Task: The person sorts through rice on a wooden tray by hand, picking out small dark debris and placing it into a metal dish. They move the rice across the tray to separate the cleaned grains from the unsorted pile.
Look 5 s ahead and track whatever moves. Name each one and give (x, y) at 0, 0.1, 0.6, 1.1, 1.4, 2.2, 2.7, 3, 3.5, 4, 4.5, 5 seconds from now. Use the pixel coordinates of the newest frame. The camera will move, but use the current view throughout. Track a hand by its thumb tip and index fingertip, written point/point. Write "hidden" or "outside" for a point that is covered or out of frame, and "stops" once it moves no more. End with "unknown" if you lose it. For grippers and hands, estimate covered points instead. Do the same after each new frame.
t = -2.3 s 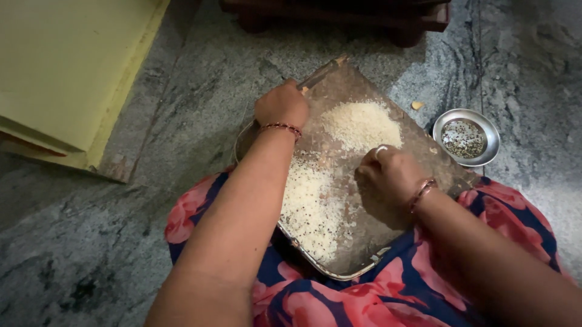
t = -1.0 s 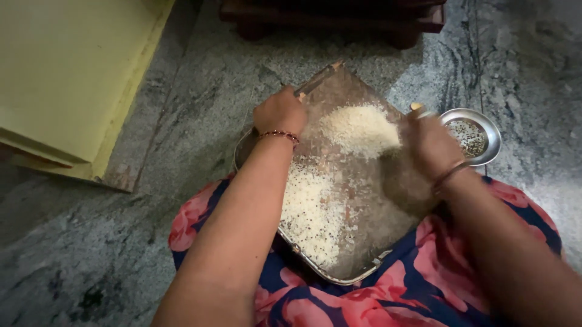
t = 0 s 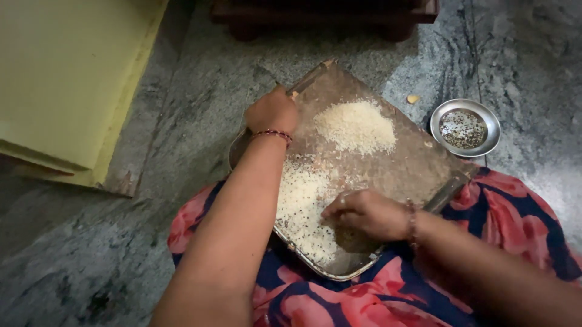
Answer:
right hand: (342, 216)/(326, 214) (339, 214)/(327, 209) (359, 202)/(348, 197) (345, 194)/(339, 188) (364, 180)/(364, 176) (361, 167)/(364, 168) (362, 186)/(364, 184) (332, 209)/(331, 203) (328, 212)/(328, 207) (370, 172)/(369, 167) (360, 184)/(361, 179) (330, 205)/(335, 200)

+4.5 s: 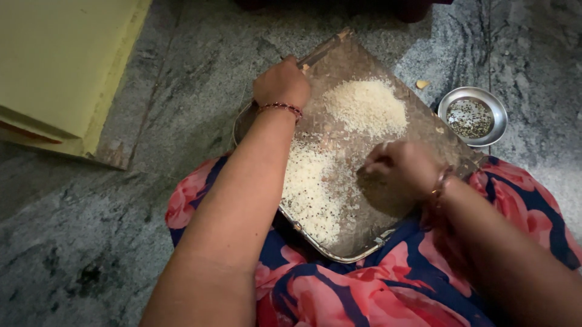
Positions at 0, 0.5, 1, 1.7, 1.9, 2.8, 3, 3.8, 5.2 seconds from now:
right hand: (368, 169)/(369, 163) (336, 188)/(341, 183) (337, 188)/(335, 186) (436, 106)/(438, 105) (481, 97)/(484, 97) (411, 137)/(409, 132) (353, 185)/(347, 182) (358, 185)/(354, 183) (428, 130)/(431, 125)

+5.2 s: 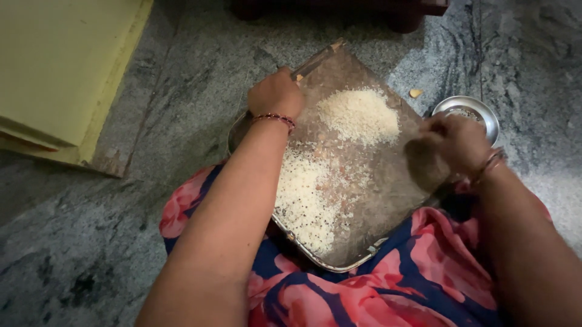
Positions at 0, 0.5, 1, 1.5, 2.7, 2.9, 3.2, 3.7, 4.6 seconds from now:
right hand: (421, 138)/(424, 132) (495, 103)/(509, 95) (393, 162)/(413, 98) (394, 165)/(415, 107) (393, 162)/(393, 159) (385, 170)/(386, 168) (381, 174)/(388, 168) (392, 158)/(395, 158) (402, 150)/(396, 149)

